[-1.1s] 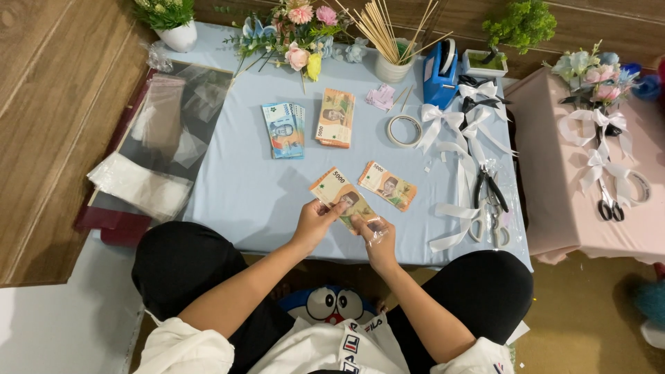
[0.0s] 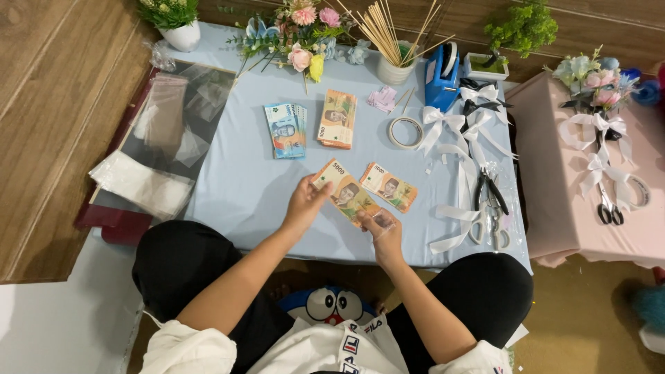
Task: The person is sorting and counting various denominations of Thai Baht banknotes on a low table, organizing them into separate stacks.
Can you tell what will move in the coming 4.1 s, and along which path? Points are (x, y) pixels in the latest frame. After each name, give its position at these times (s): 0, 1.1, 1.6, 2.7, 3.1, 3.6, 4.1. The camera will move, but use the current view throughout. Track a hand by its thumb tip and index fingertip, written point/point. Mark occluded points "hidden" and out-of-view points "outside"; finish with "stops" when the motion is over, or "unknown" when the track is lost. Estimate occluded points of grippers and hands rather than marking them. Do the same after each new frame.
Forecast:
orange 5000 banknote in clear plastic sleeve: (348, 195) (344, 214) (342, 222) (337, 222) (348, 227) (358, 226) (355, 214)
left hand: (333, 183)/(321, 179) (338, 237)/(334, 246) (345, 248)/(340, 244) (333, 194)/(332, 193) (352, 206)/(347, 203) (350, 207)/(344, 186) (350, 205)/(354, 202)
right hand: (357, 213)/(366, 221) (357, 229)/(344, 226) (362, 212)/(353, 205) (355, 216)/(351, 207) (338, 228)/(351, 203) (363, 217)/(380, 200) (367, 211)/(371, 205)

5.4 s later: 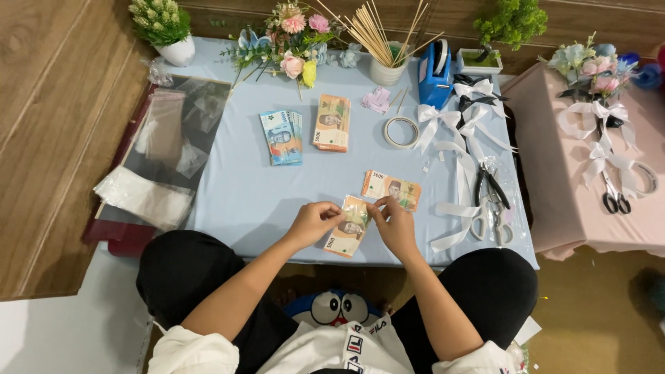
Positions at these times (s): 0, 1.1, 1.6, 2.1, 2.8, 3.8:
orange 5000 banknote in clear plastic sleeve: (349, 225) (332, 121) stops
left hand: (345, 218)/(343, 215) (323, 110)/(316, 108) (328, 129)/(315, 117) (213, 151)/(196, 147) (226, 148)/(209, 128) (210, 130)/(207, 115)
right hand: (367, 207)/(375, 209) (401, 215)/(411, 199) (399, 215)/(408, 196) (391, 217)/(404, 197) (384, 221)/(399, 196) (383, 219)/(400, 193)

